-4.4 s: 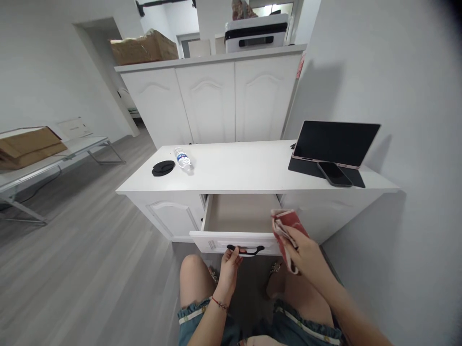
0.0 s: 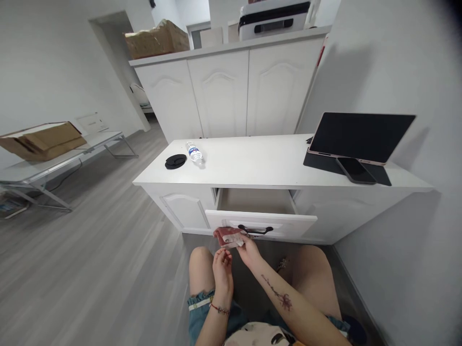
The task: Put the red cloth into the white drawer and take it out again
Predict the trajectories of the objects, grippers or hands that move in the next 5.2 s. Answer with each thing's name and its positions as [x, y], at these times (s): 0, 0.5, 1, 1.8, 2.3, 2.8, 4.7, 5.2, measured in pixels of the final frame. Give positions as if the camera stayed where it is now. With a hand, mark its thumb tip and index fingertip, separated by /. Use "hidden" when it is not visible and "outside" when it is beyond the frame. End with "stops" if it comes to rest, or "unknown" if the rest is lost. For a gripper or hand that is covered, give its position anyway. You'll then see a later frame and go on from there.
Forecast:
red patterned cloth: [229, 236] [223, 225] [255, 223] [281, 248] [266, 262] [267, 270] hidden [290, 238]
white drawer with black handle: [258, 222] [258, 222] [258, 222] [257, 214] [255, 200] [256, 197] [252, 199] [252, 199]
white drawer with black handle: hidden hidden hidden [287, 203] [287, 203] [287, 203] [260, 214] [260, 220]
left hand: [226, 250]/[224, 251] [224, 255]/[224, 257] [243, 242]/[239, 242] [253, 222]/[249, 224] [254, 205]/[248, 209] [253, 200]/[248, 206] [245, 217]/[246, 215] [249, 226]/[248, 224]
right hand: [239, 233]/[240, 232] [240, 226]/[237, 220] [272, 226]/[270, 218] [292, 243]/[293, 244] [272, 254]/[269, 257] [273, 263]/[271, 265] unknown

